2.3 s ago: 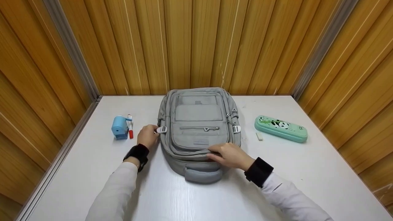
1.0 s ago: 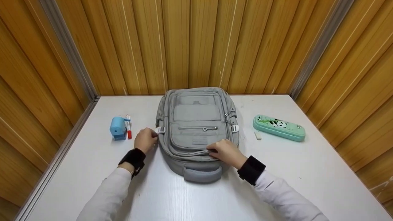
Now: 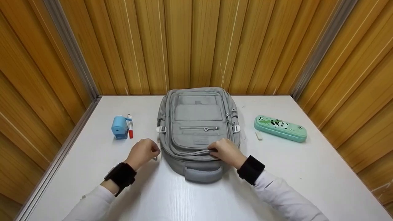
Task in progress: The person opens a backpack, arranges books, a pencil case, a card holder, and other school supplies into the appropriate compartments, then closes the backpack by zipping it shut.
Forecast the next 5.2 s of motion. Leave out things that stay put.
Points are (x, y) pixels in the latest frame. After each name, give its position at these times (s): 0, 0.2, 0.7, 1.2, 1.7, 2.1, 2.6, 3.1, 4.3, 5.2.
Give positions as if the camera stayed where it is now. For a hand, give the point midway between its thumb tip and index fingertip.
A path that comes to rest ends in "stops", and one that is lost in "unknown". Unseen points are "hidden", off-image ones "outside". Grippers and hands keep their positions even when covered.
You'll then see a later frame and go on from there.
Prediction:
left hand: (162, 155) (164, 159) (175, 169) (186, 172) (198, 173) (209, 173) (213, 171) (203, 160) (198, 159) (197, 159)
right hand: (212, 154) (212, 154) (212, 153) (212, 154) (212, 154) (212, 153) (212, 154) (212, 154) (210, 165) (215, 171)

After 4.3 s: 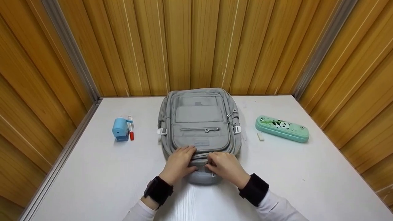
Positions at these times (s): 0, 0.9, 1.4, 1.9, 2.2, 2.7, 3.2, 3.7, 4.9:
right hand: (211, 167) (216, 172) (231, 171) (246, 163) (249, 157) (249, 140) (247, 129) (245, 127) (233, 118)

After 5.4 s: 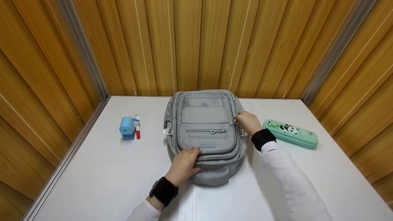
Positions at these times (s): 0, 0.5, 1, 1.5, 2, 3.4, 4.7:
right hand: (242, 122) (243, 127) (244, 131) (246, 138) (248, 147) (229, 163) (219, 159)

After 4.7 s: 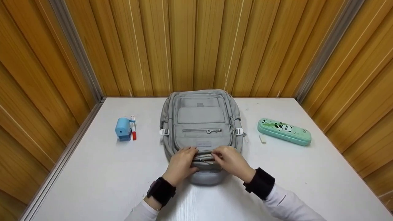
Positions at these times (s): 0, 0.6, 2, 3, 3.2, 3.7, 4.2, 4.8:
left hand: (200, 162) (200, 162) (205, 162) (188, 161) (186, 159) (176, 156) (173, 152) (169, 137)

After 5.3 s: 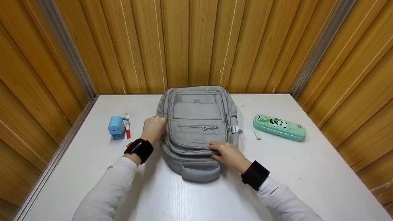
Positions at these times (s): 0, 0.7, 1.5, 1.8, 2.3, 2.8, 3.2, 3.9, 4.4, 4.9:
blue crank pencil sharpener: (117, 127) (117, 127) (117, 127) (117, 127) (117, 127) (117, 127) (119, 124) (117, 123) (123, 122) (146, 129)
left hand: (165, 127) (165, 116) (165, 112) (166, 117) (163, 125) (139, 122) (124, 125) (120, 125) (126, 123) (148, 132)
right hand: (214, 153) (213, 154) (213, 154) (213, 152) (214, 151) (215, 141) (216, 124) (215, 111) stops

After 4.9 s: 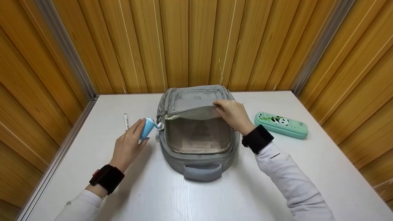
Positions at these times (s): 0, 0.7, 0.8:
blue crank pencil sharpener: (147, 128) (186, 132) hidden
left hand: (149, 132) (184, 134) unknown

